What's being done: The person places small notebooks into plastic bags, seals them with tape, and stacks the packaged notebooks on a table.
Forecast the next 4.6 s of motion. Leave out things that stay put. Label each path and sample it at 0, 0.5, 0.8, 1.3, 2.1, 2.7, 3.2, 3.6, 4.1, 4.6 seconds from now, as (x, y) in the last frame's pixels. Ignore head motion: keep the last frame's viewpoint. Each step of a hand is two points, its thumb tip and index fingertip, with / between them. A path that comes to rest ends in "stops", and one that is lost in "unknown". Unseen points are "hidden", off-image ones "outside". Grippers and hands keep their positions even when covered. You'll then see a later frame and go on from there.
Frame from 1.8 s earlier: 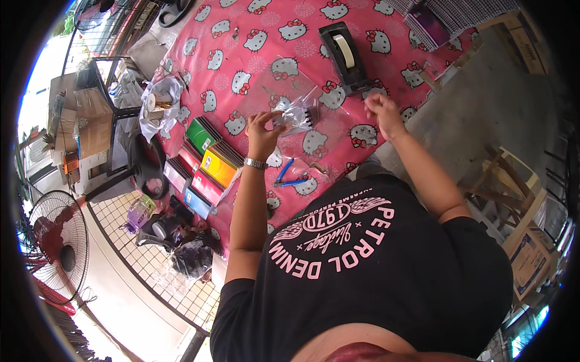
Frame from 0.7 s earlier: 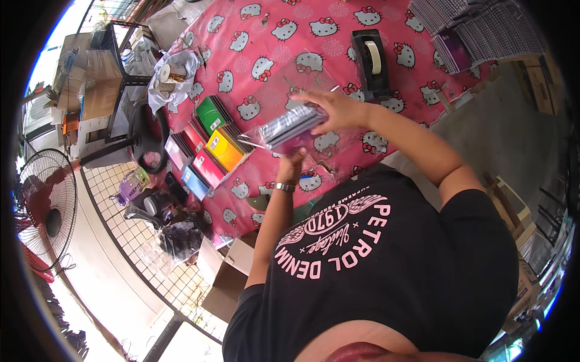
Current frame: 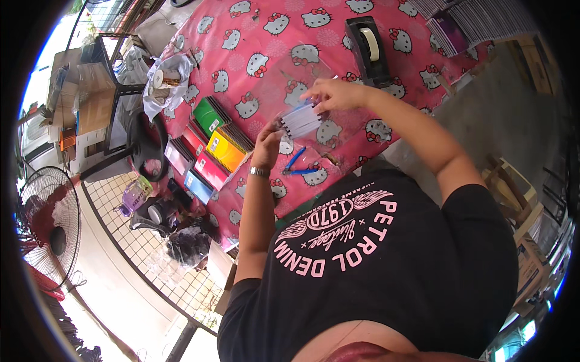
plastic-wrapped pack of notebooks: (300, 120) (304, 124) (298, 122) (298, 117) (301, 117) (371, 77) (448, 28) (448, 33) stops
red spiral notebook: hidden hidden hidden hidden hidden hidden hidden (183, 146) (191, 141) (171, 150)
purple spiral notebook: hidden hidden hidden hidden hidden hidden hidden (178, 157) (189, 149) (185, 156)
left hand: (279, 129)/(280, 113) (292, 133)/(293, 118) (297, 137)/(295, 128) (296, 127)/(285, 124) (293, 126)/(282, 116) (358, 68)/(331, 54) (277, 121)/(278, 117) (183, 179)/(184, 177) (189, 161)/(185, 160) (167, 164)/(176, 156)
right hand: (316, 107)/(307, 97) (315, 124)/(308, 117) (309, 130)/(309, 123) (374, 69)/(378, 67) (290, 116)/(297, 97) (393, 78)/(394, 63) (462, 32)/(469, 40) (226, 114)/(224, 108) (198, 139)/(196, 121) (173, 151)/(175, 129)

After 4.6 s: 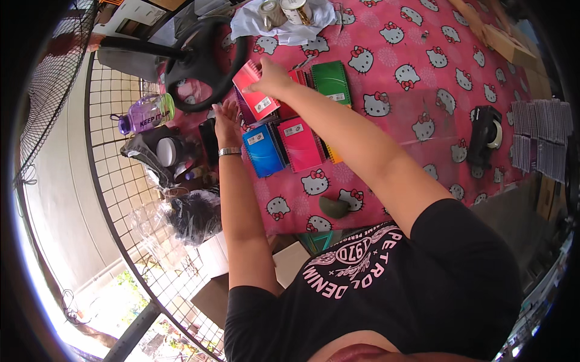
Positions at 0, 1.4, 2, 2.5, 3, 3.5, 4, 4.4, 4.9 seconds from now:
red spiral notebook: (256, 91) (350, 206) (286, 201) (279, 191) (276, 203) hidden hidden hidden hidden
green spiral notebook: (331, 83) (316, 179) (260, 206) hidden hidden hidden hidden hidden hidden
yellow spiral notebook: (334, 152) (327, 128) (287, 148) (268, 206) (276, 228) (342, 218) hidden hidden hidden
blue spiral notebook: (263, 150) (263, 150) (263, 150) (259, 150) (252, 148) (327, 194) (421, 170) (410, 170) (424, 153)
left hand: (221, 103)/(232, 101) (313, 204)/(318, 190) (261, 208)/(260, 200) (255, 213)/(258, 197) (269, 233)/(270, 217) (315, 206)/(321, 183) (418, 173)/(412, 142) (408, 168)/(402, 144) (407, 162)/(407, 140)
right hand: (249, 93)/(264, 70) (339, 129)/(350, 115) (294, 146)/(309, 125) (259, 146)/(272, 126) (264, 133)/(267, 128) (334, 185)/(335, 140) (424, 169)/(434, 140) (415, 167)/(427, 143) (436, 160)/(440, 139)

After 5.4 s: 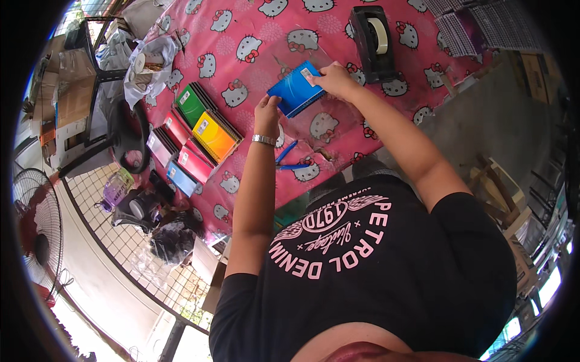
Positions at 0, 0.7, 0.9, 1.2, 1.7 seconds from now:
left hand: (279, 97)/(279, 94) (282, 162)/(278, 155) (283, 165)/(279, 159) (287, 161)/(284, 155) (278, 131)/(276, 126)
right hand: (309, 80)/(320, 75) (313, 142)/(312, 139) (309, 144)/(309, 141) (310, 142)/(314, 140) (319, 108)/(316, 96)

